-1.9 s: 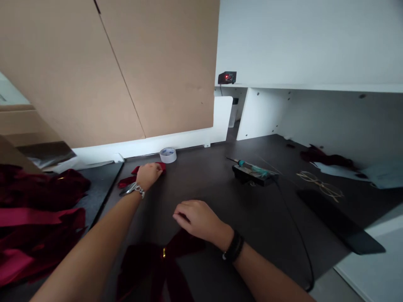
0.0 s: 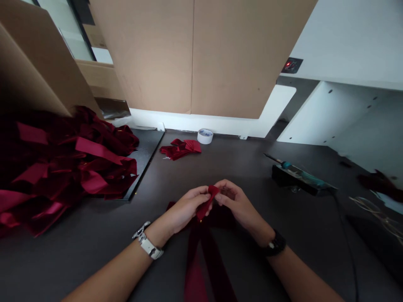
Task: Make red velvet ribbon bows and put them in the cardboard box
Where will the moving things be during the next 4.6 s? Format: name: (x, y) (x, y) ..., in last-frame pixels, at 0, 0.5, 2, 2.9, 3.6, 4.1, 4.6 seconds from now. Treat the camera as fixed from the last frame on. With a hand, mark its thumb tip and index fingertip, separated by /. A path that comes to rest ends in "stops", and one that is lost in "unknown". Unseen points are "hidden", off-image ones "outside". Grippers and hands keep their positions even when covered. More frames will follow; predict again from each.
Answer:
red velvet bow with gold tie: (201, 224) (201, 224) (201, 224) (201, 224) (204, 216) (205, 211) (206, 208)
short red velvet strip: (208, 200) (210, 189) (219, 190) (218, 183) (212, 200) stops
left hand: (214, 196)/(215, 198) (215, 195)/(213, 194) (212, 191)/(213, 190) (210, 187)/(209, 185) (205, 214)/(207, 206) (204, 212)/(209, 205) (214, 219)/(209, 203)
right hand: (213, 197)/(214, 192) (218, 187)/(221, 187) (208, 197)/(214, 187) (219, 186)/(218, 187) (213, 209)/(207, 205) (212, 209)/(210, 207) (212, 212)/(215, 208)

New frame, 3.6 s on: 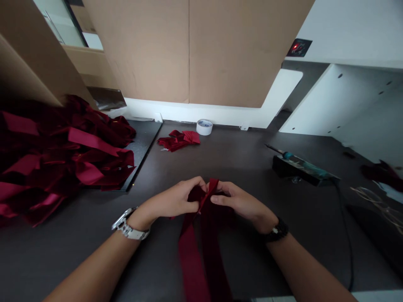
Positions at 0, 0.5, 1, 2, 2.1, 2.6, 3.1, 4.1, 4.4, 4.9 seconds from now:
red velvet bow with gold tie: (201, 206) (203, 202) (204, 198) (205, 193) (206, 192) (207, 193) (214, 194) (215, 196) (214, 194) (204, 188)
short red velvet strip: (210, 190) (211, 191) (213, 190) (212, 181) (213, 179) (210, 181) (210, 180) (211, 183) (207, 184) (201, 186)
left hand: (203, 204)/(204, 197) (201, 203)/(207, 196) (211, 209)/(206, 194) (209, 200)/(206, 188) (209, 199)/(207, 186) (210, 200)/(206, 187) (207, 197)/(213, 190) (209, 199)/(214, 193) (208, 194)/(214, 190) (203, 182)/(201, 188)
right hand: (210, 199)/(204, 196) (209, 200)/(207, 198) (209, 202)/(212, 198) (209, 183)/(209, 189) (210, 182)/(209, 187) (210, 183)/(211, 188) (210, 185)/(215, 189) (210, 191)/(213, 191) (217, 181)/(217, 180) (201, 216)/(201, 194)

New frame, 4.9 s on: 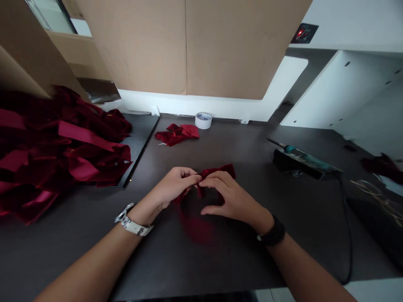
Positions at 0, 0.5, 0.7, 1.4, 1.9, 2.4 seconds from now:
red velvet bow with gold tie: (203, 183) (206, 186) stops
short red velvet strip: (200, 180) (205, 181) (205, 183) (210, 181) stops
left hand: (202, 177)/(200, 183) (210, 184)/(207, 187) (210, 186)/(207, 190) (214, 186)/(213, 187) (212, 182)/(205, 183) (205, 179)/(201, 181)
right hand: (200, 212)/(200, 189) (211, 192)/(208, 197) (211, 191)/(207, 194) (209, 185)/(212, 179) (211, 180)/(217, 185) (215, 172)/(216, 177)

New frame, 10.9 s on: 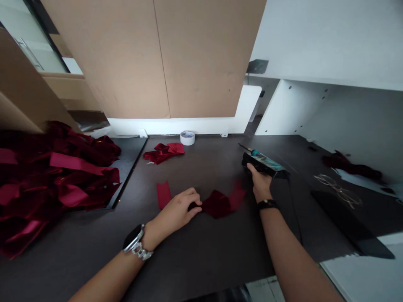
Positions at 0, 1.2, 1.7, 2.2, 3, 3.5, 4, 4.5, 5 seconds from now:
teal heat tool on black base: (262, 164) (258, 165) (254, 165) (257, 167) stops
red velvet bow with gold tie: hidden hidden hidden hidden outside (113, 173) (177, 198) (211, 224) (186, 222)
right hand: (248, 162)/(256, 161) (242, 167)/(252, 163) (249, 179)/(258, 187) (194, 182)/(193, 180) (197, 182)/(194, 184) (190, 187)/(185, 189) (190, 199)/(177, 194) (222, 240)/(208, 234) (185, 230)/(179, 217)

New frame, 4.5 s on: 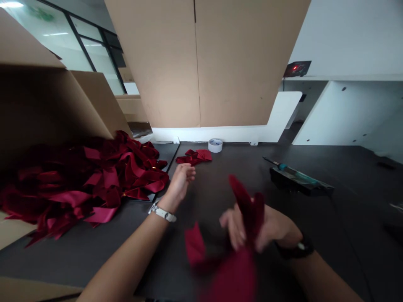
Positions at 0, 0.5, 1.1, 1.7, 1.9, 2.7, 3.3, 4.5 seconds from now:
red velvet bow with gold tie: (244, 231) (215, 225) (220, 224) (217, 223) (217, 220) stops
short red velvet strip: hidden hidden (188, 151) (186, 147) (191, 146) (215, 192) (213, 196) (216, 191)
left hand: (190, 168)/(191, 165) (189, 148)/(187, 149) (191, 150)/(187, 149) (186, 144)/(183, 146) (191, 145)/(187, 144) (212, 191)/(204, 188) (215, 193)/(215, 190) (217, 195)/(213, 193)
right hand: (257, 249)/(239, 241) (214, 233)/(207, 220) (214, 241)/(206, 222) (212, 236)/(209, 221) (212, 231)/(211, 217) (216, 196)/(218, 196) (226, 184)/(221, 182) (217, 193)/(223, 194)

